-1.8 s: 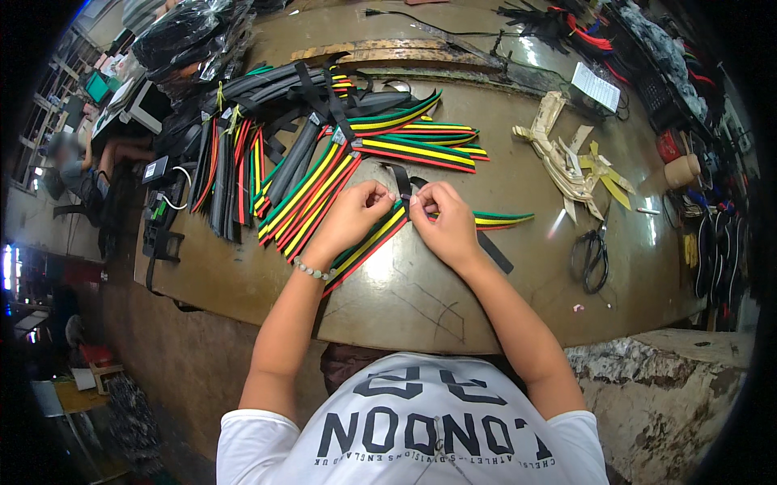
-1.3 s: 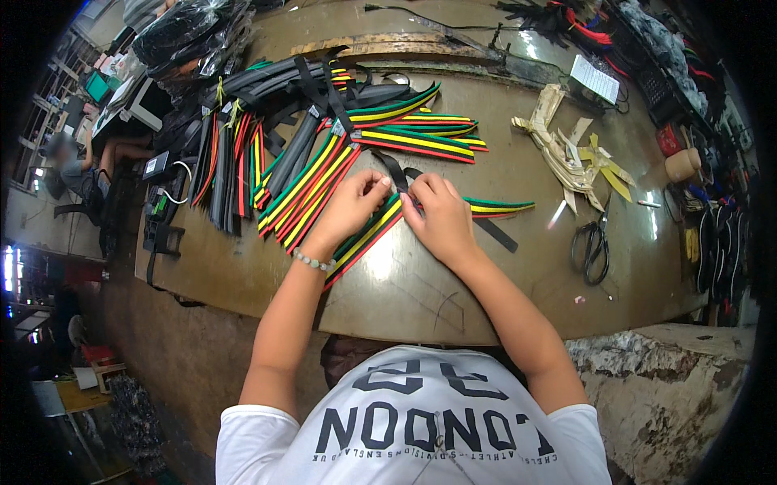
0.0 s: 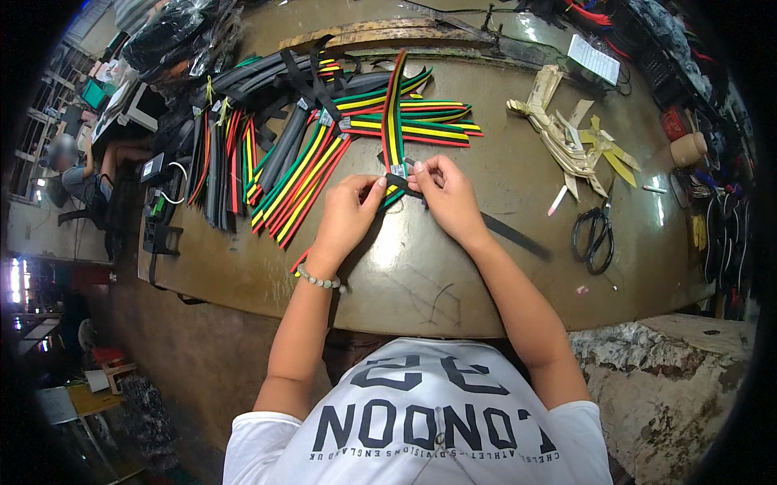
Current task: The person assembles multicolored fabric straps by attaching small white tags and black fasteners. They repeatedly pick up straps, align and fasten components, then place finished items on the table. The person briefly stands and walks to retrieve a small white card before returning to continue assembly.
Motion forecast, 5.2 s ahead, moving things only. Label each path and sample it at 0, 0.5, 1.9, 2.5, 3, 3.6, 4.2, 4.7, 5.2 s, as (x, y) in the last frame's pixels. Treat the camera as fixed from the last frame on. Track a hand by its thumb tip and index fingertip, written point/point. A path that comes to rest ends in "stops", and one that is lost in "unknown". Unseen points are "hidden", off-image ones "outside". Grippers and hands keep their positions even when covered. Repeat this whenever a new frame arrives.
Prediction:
green, yellow and red striped strap with black tail: (398, 179) (393, 180) (398, 183) (394, 176) (439, 200) (407, 212) (343, 122) (352, 140) (342, 131)
white marking pencil: (557, 200) (557, 200) (557, 200) (557, 200) (557, 200) (557, 200) (557, 200) (557, 200) (541, 186)
left hand: (384, 185)/(379, 185) (374, 185)/(373, 189) (439, 285)/(418, 235) (378, 184)/(410, 164) (411, 202)/(421, 187) (394, 223)/(386, 195) (354, 149)/(329, 132) (347, 166)/(331, 148) (360, 294)/(376, 256)
right hand: (412, 169)/(415, 175) (396, 186)/(407, 189) (424, 151)/(421, 159) (612, 210)/(607, 213) (609, 218)/(610, 213) (619, 215)/(618, 213) (480, 178)/(487, 151) (399, 158)/(418, 114) (548, 201)/(548, 195)

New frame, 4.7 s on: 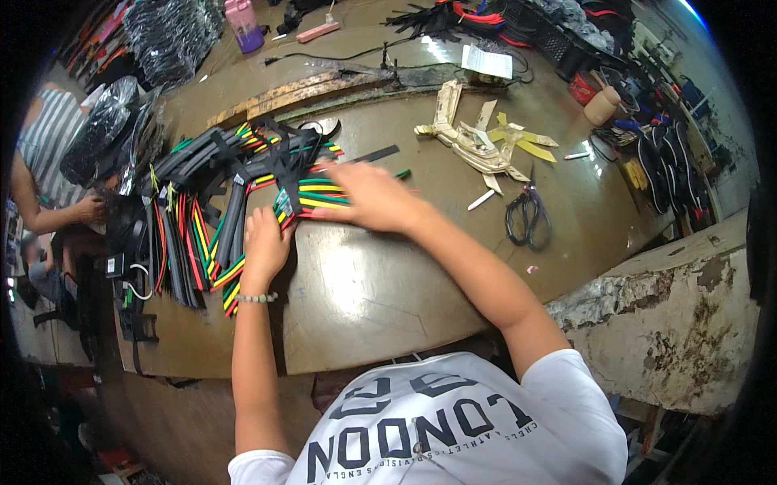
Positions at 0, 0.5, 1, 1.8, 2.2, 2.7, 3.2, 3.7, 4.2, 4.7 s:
white marking pencil: (481, 200) (461, 194) (430, 189) (353, 181) (363, 207) (375, 197) (391, 183) (435, 216) (475, 248) (434, 251)
bundle of cream Y-shaped templates: (454, 136) (454, 136) (450, 126) (307, 199) (323, 197) (342, 189) (346, 180) (347, 190) (383, 111) (432, 123)
left hand: (289, 226)/(271, 213) (328, 334)/(333, 298) (371, 287)/(380, 269) (300, 197)/(324, 193) (324, 207)/(329, 198) (340, 217)/(338, 197) (342, 220)/(329, 190) (335, 208)/(331, 191) (383, 114)/(396, 119) (296, 215)/(292, 205)
right hand: (330, 207)/(339, 163) (475, 204)/(474, 199) (444, 143)/(456, 131) (353, 194)/(353, 196) (335, 234)/(357, 216) (348, 223)/(368, 200) (361, 201)/(377, 189) (358, 210)/(375, 199) (447, 260)/(462, 252) (463, 257)/(458, 233)

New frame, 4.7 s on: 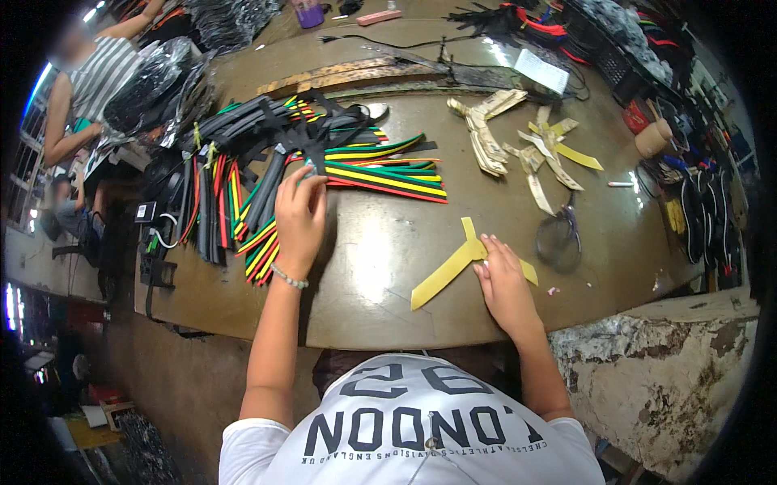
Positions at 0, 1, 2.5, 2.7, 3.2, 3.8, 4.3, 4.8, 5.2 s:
green, yellow and red striped strap with black tail: (312, 170) (360, 227) (369, 234) stops
white marking pencil: (457, 252) (393, 243) (460, 266) (451, 266) (461, 228) (407, 216) (365, 208) stops
yellow Y-shaped template: (474, 250) (366, 231) (374, 239) (374, 239) (374, 241) (380, 238) (372, 243) (372, 237) (371, 235)
left hand: (331, 191)/(328, 182) (349, 264)/(347, 248) (426, 262)/(376, 223) (430, 262)/(374, 224) (432, 263)/(375, 225) (437, 266)/(385, 231) (433, 265)/(382, 227) (334, 277)/(337, 260) (335, 272)/(335, 258)
right hand: (488, 264)/(488, 239) (385, 246)/(387, 228) (450, 265)/(453, 255) (443, 267)/(448, 257) (449, 231)/(446, 224) (387, 213)/(376, 202) (375, 216)/(368, 207) (380, 229)/(376, 218) (375, 222)/(375, 216)

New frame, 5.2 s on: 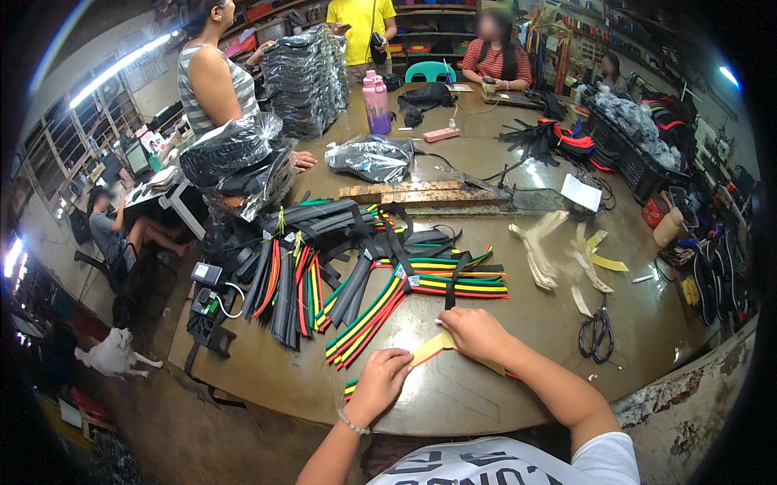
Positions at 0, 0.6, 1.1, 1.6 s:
white marking pencil: (438, 321) (445, 356) hidden hidden
left hand: (410, 369)/(411, 357) (434, 392)/(411, 364) (441, 393)/(418, 363) (440, 398)/(420, 363)
right hand: (448, 328)/(447, 323) (447, 357)/(443, 347) (393, 364)/(398, 360) (393, 390)/(396, 382)

